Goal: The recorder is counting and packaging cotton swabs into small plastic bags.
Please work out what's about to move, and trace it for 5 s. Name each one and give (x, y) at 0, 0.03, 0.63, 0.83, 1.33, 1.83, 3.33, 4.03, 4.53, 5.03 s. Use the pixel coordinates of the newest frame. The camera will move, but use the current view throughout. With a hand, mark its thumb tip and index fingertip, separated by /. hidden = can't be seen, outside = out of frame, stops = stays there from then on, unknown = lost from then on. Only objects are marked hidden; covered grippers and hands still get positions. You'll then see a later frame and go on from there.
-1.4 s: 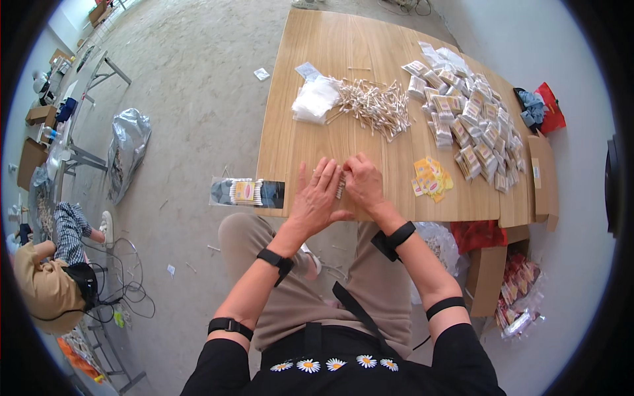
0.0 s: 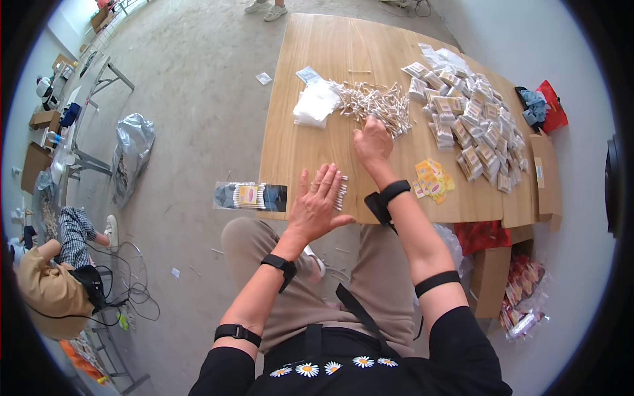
row of cotton swabs: (337, 192) (337, 192) (337, 192) (337, 192) (337, 192) (337, 192) (332, 193) hidden hidden (315, 191)
right hand: (360, 131)/(366, 129) (361, 129)/(366, 127) (355, 161)/(355, 160) (354, 161)/(354, 161) (350, 156)/(350, 155) (373, 150)/(372, 148) (348, 228)/(355, 173) (329, 203)/(335, 176) (325, 207)/(332, 172) (320, 211)/(325, 174)

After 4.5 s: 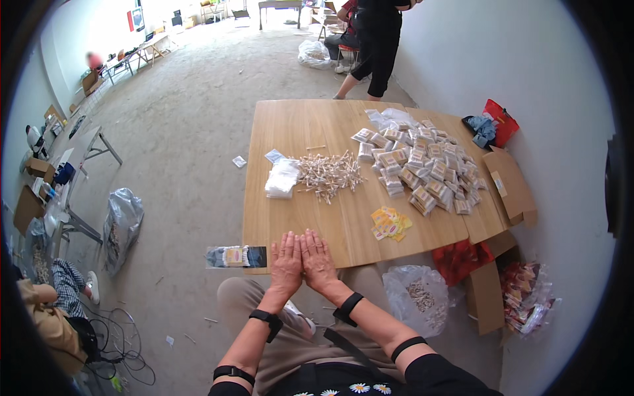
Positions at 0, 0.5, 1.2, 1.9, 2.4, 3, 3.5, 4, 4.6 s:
row of cotton swabs: hidden (290, 251) (295, 248) (299, 245) (296, 247) (297, 246) (297, 246) (304, 247) (295, 247)
right hand: (303, 267)/(304, 236) (299, 270)/(298, 237) (297, 261)/(295, 236) (305, 266)/(311, 230) (299, 266)/(302, 231) (316, 278)/(322, 240) (314, 272)/(321, 230) (308, 274)/(315, 233) (300, 271)/(303, 232)

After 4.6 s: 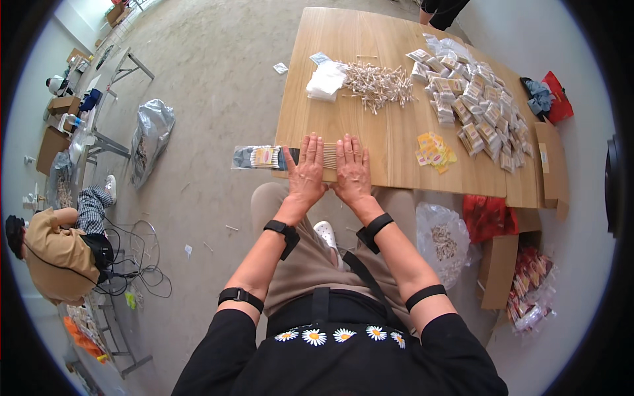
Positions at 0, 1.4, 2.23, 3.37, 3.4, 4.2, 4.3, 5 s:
left hand: (329, 186)/(321, 139) (316, 189)/(312, 148) (321, 191)/(316, 166) (324, 188)/(316, 161) (324, 188)/(316, 161) (324, 187)/(316, 155) stops

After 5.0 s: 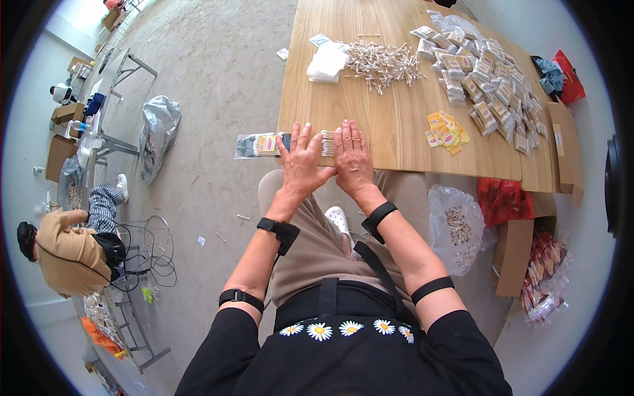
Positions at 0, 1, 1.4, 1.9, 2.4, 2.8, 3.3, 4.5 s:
pair of cotton swabs: hidden hidden hidden (328, 116) (370, 106) stops
left hand: (334, 170)/(321, 136) (335, 168)/(322, 134) (318, 130)/(321, 127) (310, 115)/(311, 114) (355, 116)/(354, 111) (339, 144)/(335, 127) (324, 171)/(328, 140) (333, 163)/(331, 133)

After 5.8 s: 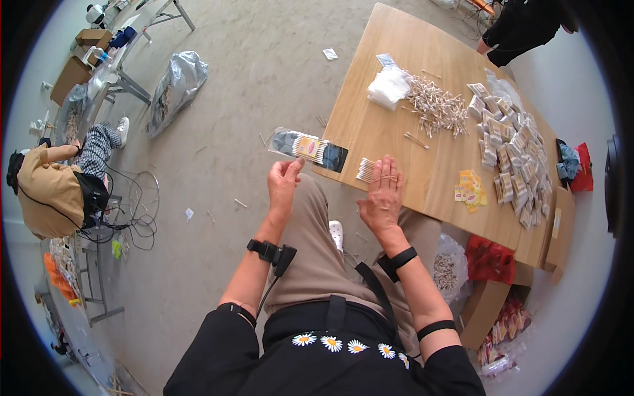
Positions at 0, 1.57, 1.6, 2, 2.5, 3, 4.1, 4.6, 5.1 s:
row of cotton swabs: (369, 171) (327, 153) (325, 153) (325, 153) (325, 153) (324, 153) hidden hidden hidden
left hand: (300, 159)/(295, 164) (305, 135)/(303, 138) (304, 135)/(302, 138) (306, 134)/(306, 136) (297, 133)/(300, 138) (293, 131)/(290, 134) (293, 129)/(290, 133) (291, 128)/(292, 132) (263, 135)/(257, 138)
right hand: (361, 200)/(381, 162) (317, 176)/(339, 140) (317, 178)/(339, 140) unknown

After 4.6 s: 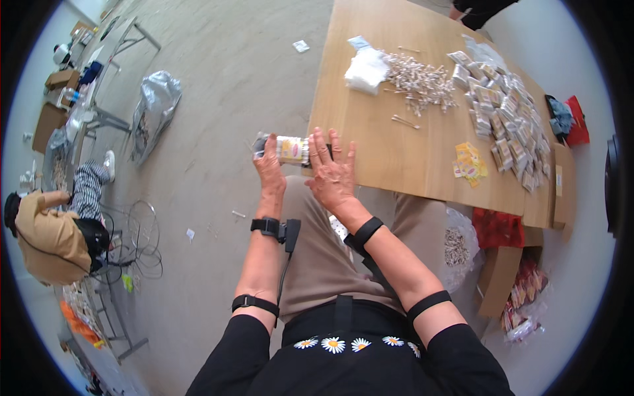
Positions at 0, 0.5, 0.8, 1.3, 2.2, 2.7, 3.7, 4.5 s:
pair of cotton swabs: (405, 122) (401, 120) (369, 147) (383, 152) stops
single cotton swab: hidden hidden hidden hidden (389, 103) (389, 103) (371, 135) hidden
left hand: (271, 134)/(273, 138) (244, 148)/(238, 151) (366, 168)/(359, 143) (384, 189)/(380, 150) unknown
right hand: (305, 184)/(314, 139) (381, 140)/(406, 119) (359, 170)/(380, 142) (405, 116)/(407, 109) (392, 135)/(391, 136) (408, 124)/(409, 122) (385, 136)/(384, 137) (398, 133)/(400, 132)

